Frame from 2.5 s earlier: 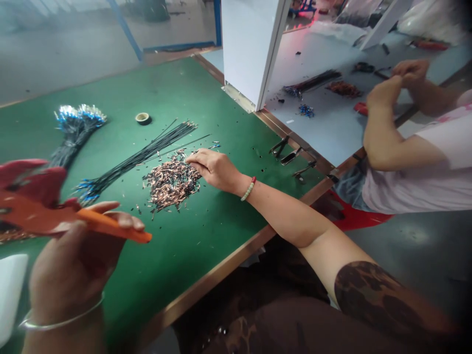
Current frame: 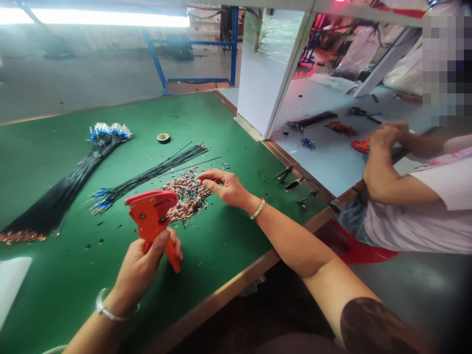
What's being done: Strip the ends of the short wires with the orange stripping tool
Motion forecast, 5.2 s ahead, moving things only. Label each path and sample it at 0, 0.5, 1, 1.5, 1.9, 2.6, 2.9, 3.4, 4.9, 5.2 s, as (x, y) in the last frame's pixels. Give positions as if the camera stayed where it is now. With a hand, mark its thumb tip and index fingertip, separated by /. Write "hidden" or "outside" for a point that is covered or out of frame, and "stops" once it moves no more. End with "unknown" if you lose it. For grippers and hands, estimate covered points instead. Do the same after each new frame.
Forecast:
orange wire stripping tool: (151, 220) (129, 218) (126, 218) (79, 219) (37, 220) (67, 216) (102, 213) (123, 217) (154, 218) (155, 216)
short wire piece with blue tip: hidden hidden hidden hidden hidden hidden hidden (204, 187) (187, 192) (187, 193)
left hand: (170, 230)/(176, 250) (155, 228)/(164, 243) (155, 228)/(165, 243) unknown
right hand: (200, 185)/(195, 180) (186, 214)/(182, 193) (183, 234)/(177, 205) (200, 195)/(190, 188) (175, 210)/(177, 206) (203, 201)/(204, 203) (219, 218)/(218, 211) (202, 190)/(201, 188) (189, 194)/(187, 193) (189, 194)/(188, 192)

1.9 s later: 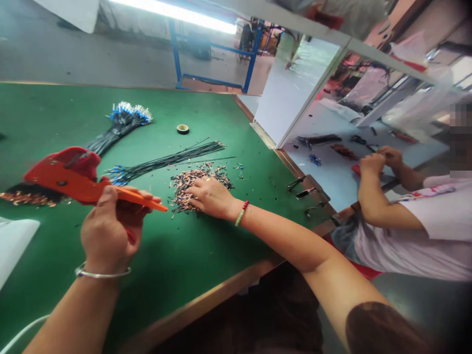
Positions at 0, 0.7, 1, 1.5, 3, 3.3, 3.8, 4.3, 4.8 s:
orange wire stripping tool: (76, 183) (103, 185) (134, 188) (157, 195) (181, 201) (182, 200) (184, 201) (183, 206) (182, 200)
short wire piece with blue tip: hidden hidden hidden (223, 182) (211, 183) (211, 184) (213, 181) (212, 187) (220, 176)
left hand: (114, 187)/(134, 190) (138, 188)/(151, 195) (161, 195)/(173, 203) (183, 207)/(187, 211) (199, 215)/(199, 225) (201, 214)/(199, 228) (204, 215)/(198, 238) (198, 218)/(190, 245) (200, 216)/(203, 221)
right hand: (190, 199)/(191, 196) (218, 195)/(218, 197) (230, 214)/(229, 207) (221, 184)/(220, 182) (212, 185)/(211, 184) (213, 185)/(212, 183) (213, 182)/(212, 181) (212, 186)/(212, 186) (219, 179)/(218, 181)

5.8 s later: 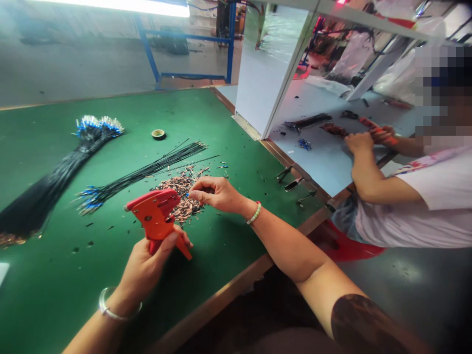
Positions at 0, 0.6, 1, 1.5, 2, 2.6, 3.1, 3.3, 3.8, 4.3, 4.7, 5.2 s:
orange wire stripping tool: (156, 219) (156, 220) (154, 222) (149, 216) (185, 235) (193, 242) (193, 242) (193, 242) (194, 240) (124, 220) (133, 222) (150, 218)
short wire piece with blue tip: (187, 195) (188, 194) (188, 196) (193, 184) (194, 183) (172, 221) (178, 218) (207, 171) (193, 187) (204, 173) (198, 181) (192, 190)
left hand: (180, 232)/(184, 241) (179, 230)/(181, 250) (175, 231)/(173, 259) (171, 226)/(180, 228) (194, 250)/(185, 260) (165, 228)/(167, 229) (162, 226)/(163, 232) (133, 221)/(135, 222) (188, 248)/(165, 263) (166, 240)/(161, 229) (176, 238)/(174, 228) (179, 237)/(177, 231)
right hand: (181, 197)/(191, 198) (185, 195)/(192, 196) (185, 199)/(193, 197) (190, 189)/(197, 188) (192, 188)/(197, 185) (177, 220)/(182, 217) (178, 213)/(190, 211) (197, 179)/(206, 183) (191, 188)/(199, 189) (198, 172)/(206, 175) (194, 183)/(201, 182) (191, 196)/(198, 190)

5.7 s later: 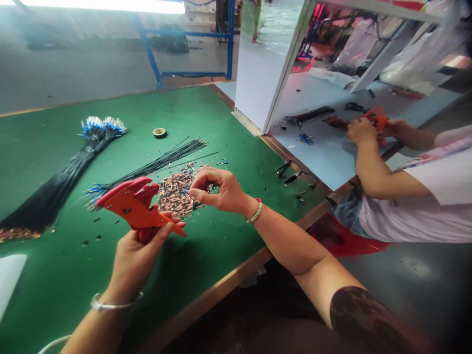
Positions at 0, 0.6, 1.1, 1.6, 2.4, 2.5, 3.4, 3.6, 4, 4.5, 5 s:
orange wire stripping tool: (135, 209) (149, 211) (147, 209) (145, 209) (145, 210) (144, 210) (121, 208) (125, 206) (155, 214) stops
short wire piece with blue tip: (189, 193) (172, 212) (172, 214) (172, 213) (171, 217) (171, 217) (179, 193) (187, 181) (185, 189) stops
left hand: (175, 223)/(171, 217) (181, 225)/(171, 225) (180, 226)/(168, 229) (179, 225)/(166, 231) (179, 221)/(165, 233) (178, 221)/(164, 234) (163, 218)/(163, 218) (165, 220)/(165, 218) (185, 230)/(184, 227) (184, 228)/(182, 228) (183, 226)/(182, 239)
right hand: (186, 193)/(194, 193) (175, 211)/(184, 212) (176, 214)/(183, 215) (175, 216)/(183, 216) (173, 220)/(184, 218) (173, 220)/(184, 218) (182, 194)/(184, 195) (188, 181)/(191, 182) (185, 190)/(190, 191) stops

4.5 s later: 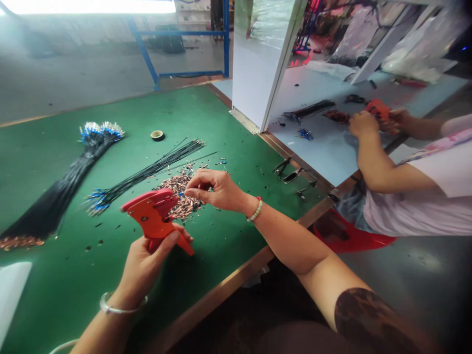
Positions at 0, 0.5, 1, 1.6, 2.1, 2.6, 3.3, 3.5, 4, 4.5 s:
orange wire stripping tool: (153, 217) (155, 217) (153, 218) (156, 213) (201, 237) (201, 237) (201, 237) (201, 236) (191, 226) (128, 201)
short wire piece with blue tip: (182, 194) (183, 193) (182, 197) (192, 179) (182, 199) (173, 217) (193, 180) (192, 180) (196, 173) (192, 175)
left hand: (183, 231)/(182, 231) (181, 229)/(182, 242) (175, 228)/(175, 253) (176, 226)/(181, 226) (166, 227)/(160, 212) (166, 226)/(168, 224) (164, 222)/(159, 213) (186, 242)/(174, 248) (181, 245)/(175, 243) (152, 232)/(138, 220)
right hand: (181, 195)/(189, 195) (180, 194)/(189, 194) (180, 197)/(188, 197) (188, 181)/(196, 181) (179, 201)/(187, 199) (174, 217)/(181, 216) (187, 179)/(200, 180) (188, 178)/(200, 180) (191, 173)/(202, 175) (187, 174)/(198, 179)

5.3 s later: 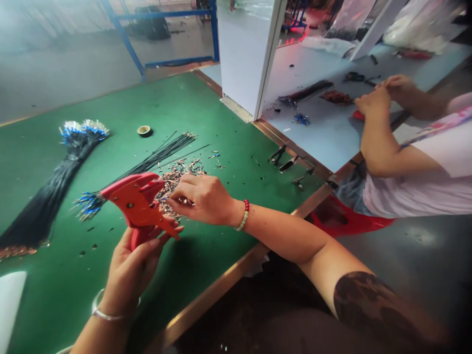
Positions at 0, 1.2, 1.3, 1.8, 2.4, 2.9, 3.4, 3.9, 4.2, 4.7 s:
orange wire stripping tool: (138, 206) hidden hidden hidden (132, 205) (135, 204) (145, 205) (144, 207) (149, 208) (143, 209)
short wire piece with blue tip: (167, 201) (160, 210) (159, 210) (158, 212) (159, 205) (170, 186) (169, 183) (171, 182) (174, 184) (176, 179)
right hand: (164, 198)/(176, 203) (162, 209)/(172, 214) (162, 209)/(172, 215) (160, 210)/(172, 215) (161, 204)/(171, 206) (169, 187)/(177, 188) (171, 183)/(176, 185) (168, 184)/(178, 183) (170, 187)/(179, 185) (172, 181)/(182, 181)

